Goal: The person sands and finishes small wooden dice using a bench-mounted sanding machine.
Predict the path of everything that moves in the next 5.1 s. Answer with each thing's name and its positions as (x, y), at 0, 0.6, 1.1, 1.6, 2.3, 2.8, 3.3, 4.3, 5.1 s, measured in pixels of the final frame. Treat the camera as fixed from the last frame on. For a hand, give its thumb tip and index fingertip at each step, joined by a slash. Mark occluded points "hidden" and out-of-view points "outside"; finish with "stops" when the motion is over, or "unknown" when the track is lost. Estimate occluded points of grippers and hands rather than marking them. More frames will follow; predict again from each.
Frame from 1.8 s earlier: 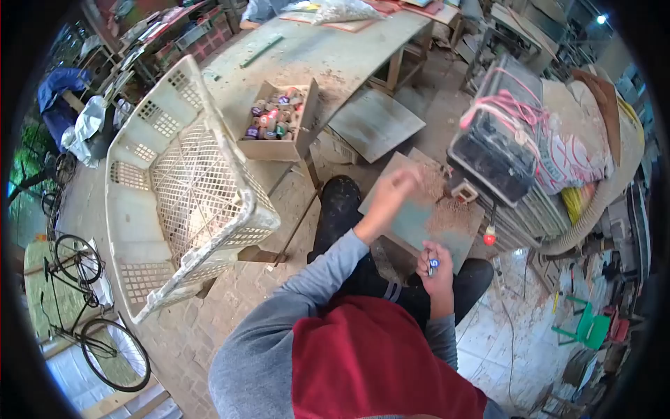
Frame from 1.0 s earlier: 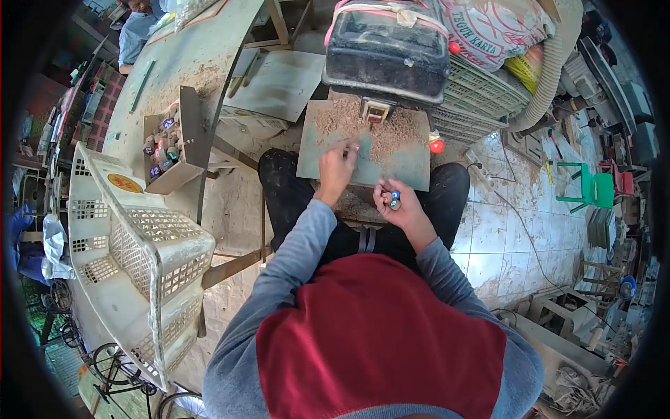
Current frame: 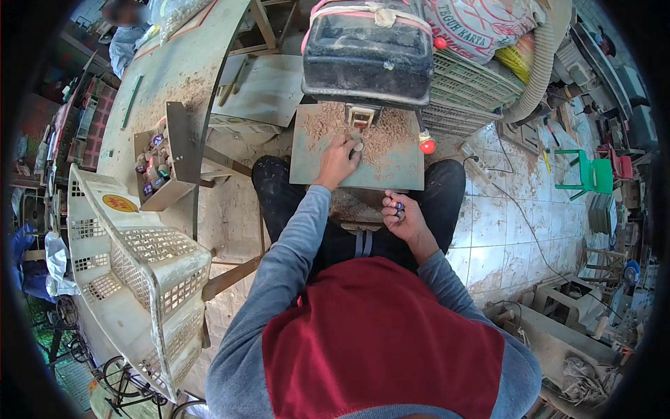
small wooden cylinder piece: (357, 147) (355, 135) (354, 137) (354, 135) (353, 136) hidden hidden (360, 131) (360, 131)
drill press feed handle with red knobs: (426, 144) (426, 142) (414, 131) (411, 118) (424, 117) (429, 119) (416, 114) (417, 140) (422, 145)
left hand: (358, 152)/(358, 140) (362, 139)/(354, 134) (360, 141)/(353, 133) (361, 141)/(353, 134) (361, 141)/(353, 136) (327, 167)/(295, 147) (330, 164)/(326, 156) (316, 156)/(316, 149) (360, 127)/(341, 108)
right hand: (395, 193)/(389, 194) (441, 135)/(433, 134) (406, 132)/(414, 133) (406, 118)/(411, 112) (412, 99)/(417, 86) (414, 96)/(417, 82) (407, 117)/(418, 121) (413, 144)/(429, 152) (421, 135)/(417, 150)

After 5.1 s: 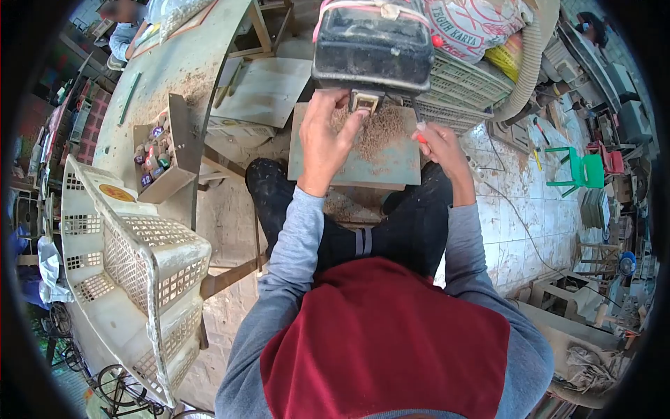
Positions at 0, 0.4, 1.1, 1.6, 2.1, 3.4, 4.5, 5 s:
left hand: (364, 113)/(346, 95) (313, 130)/(313, 127) (336, 146)/(335, 142) (355, 135)/(351, 124) (348, 133)/(345, 123) (359, 132)/(354, 123) stops
right hand: (419, 125)/(415, 139) (421, 124)/(412, 138) (421, 122)/(411, 137) (421, 122)/(412, 137) (420, 123)/(412, 137) (422, 125)/(408, 136) (431, 116)/(420, 134) (430, 118)/(420, 135)

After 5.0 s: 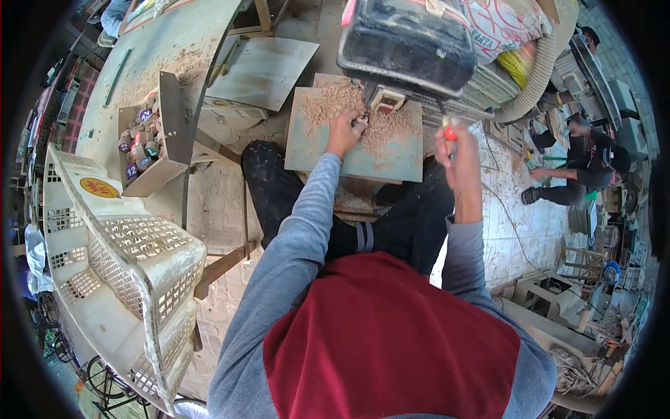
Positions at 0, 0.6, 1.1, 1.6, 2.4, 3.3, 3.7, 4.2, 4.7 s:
small wooden cylinder piece: (361, 118) (358, 121) (334, 122) (329, 127) (350, 124) (359, 122) (358, 122) (359, 119) hidden
small wooden cylinder piece with blue number label: (450, 148) (461, 140) (443, 151) (441, 152) stops
drill press feed handle with red knobs: (448, 130) (459, 119) (441, 135) stops
left hand: (363, 123)/(360, 114) (361, 125)/(359, 118) (329, 116)/(334, 115) (328, 129)/(328, 125) (352, 129)/(350, 120) (358, 127)/(355, 112) (355, 128)/(350, 117) (360, 126)/(356, 119) (377, 102)/(363, 93)
right hand: (451, 122)/(437, 138) (465, 108)/(451, 125) (445, 126)/(432, 139) (445, 128)/(431, 140) stops

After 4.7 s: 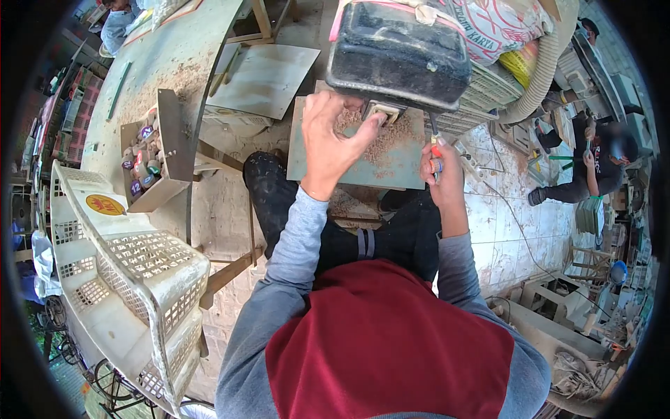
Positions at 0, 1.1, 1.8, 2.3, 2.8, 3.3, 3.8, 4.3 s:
drill press feed handle with red knobs: (435, 148) (437, 149) (435, 149) (423, 131) (427, 116) (436, 117) stops
left hand: (371, 117)/(356, 108) (359, 138)/(357, 126) stops
right hand: (442, 139)/(426, 152) (444, 139)/(427, 152) (441, 140)/(425, 152) (420, 132)/(420, 126) (421, 111)/(424, 109) (423, 101)/(429, 97) (423, 97)/(433, 92) (426, 87)/(434, 80)

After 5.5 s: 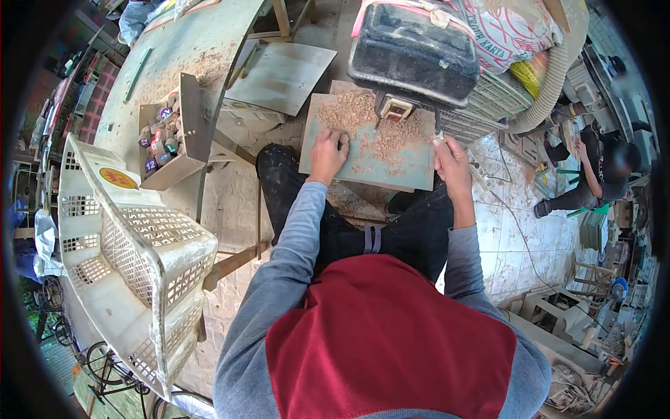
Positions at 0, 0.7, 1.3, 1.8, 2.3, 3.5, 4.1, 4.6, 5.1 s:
small wooden cylinder piece: (341, 140) (323, 118) (270, 101) (220, 164) (184, 224) hidden hidden hidden hidden
small wooden cylinder piece: hidden hidden hidden hidden hidden (349, 136) (360, 138) (372, 131) (371, 129)
drill press feed handle with red knobs: (439, 140) (438, 138) (438, 140) (438, 143) (440, 143) (440, 143) (443, 144) (439, 140) (435, 123)
left hand: (346, 141)/(343, 135) (309, 119)/(323, 113) (252, 109)/(245, 98) (192, 107)/(162, 103) (372, 210)/(375, 194) (350, 143)/(349, 129) (363, 145)/(359, 135) (375, 137)/(370, 128) (375, 136)/(370, 125)
right hand: (437, 141)/(431, 139) (434, 141)/(430, 135) (434, 141)/(429, 136) (439, 147)/(429, 146) (376, 192)/(370, 194) (453, 157)/(450, 157) (459, 145)/(450, 141) (436, 143)/(438, 138) (429, 119)/(433, 112)

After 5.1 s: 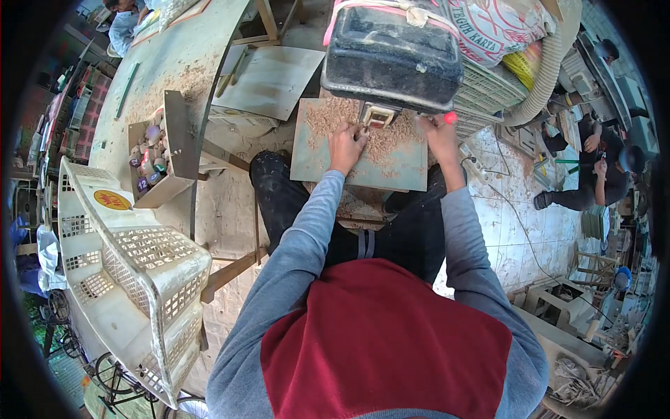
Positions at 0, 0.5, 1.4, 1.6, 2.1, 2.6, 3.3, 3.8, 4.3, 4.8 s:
small wooden cylinder piece: (361, 132) (361, 132) (340, 134) (237, 101) hidden hidden hidden hidden hidden hidden
small wooden cylinder piece with blue number label: hidden hidden (460, 179) (436, 193) (404, 191) (367, 189) (341, 146) (359, 136) stops
drill press feed handle with red knobs: (426, 123) (438, 119) (438, 147) (438, 146) (438, 146) (438, 146) (438, 146) (437, 147) (428, 140) (421, 123)
left hand: (365, 139)/(359, 128) (365, 140)/(359, 130) (342, 132)/(337, 133) (236, 108)/(247, 101) (349, 171)/(351, 159) (366, 200)/(366, 183) (344, 151)/(339, 138) (364, 142)/(357, 133) (368, 140)/(361, 129) (367, 139)/(360, 128)
right hand: (419, 119)/(423, 111) (423, 108)/(426, 97) (457, 155)/(440, 158) (435, 170)/(421, 176) (383, 179)/(369, 181) (382, 175)/(374, 169) (415, 184)/(410, 184) (444, 148)/(433, 150) (424, 145)/(425, 146) (417, 121)/(423, 114)

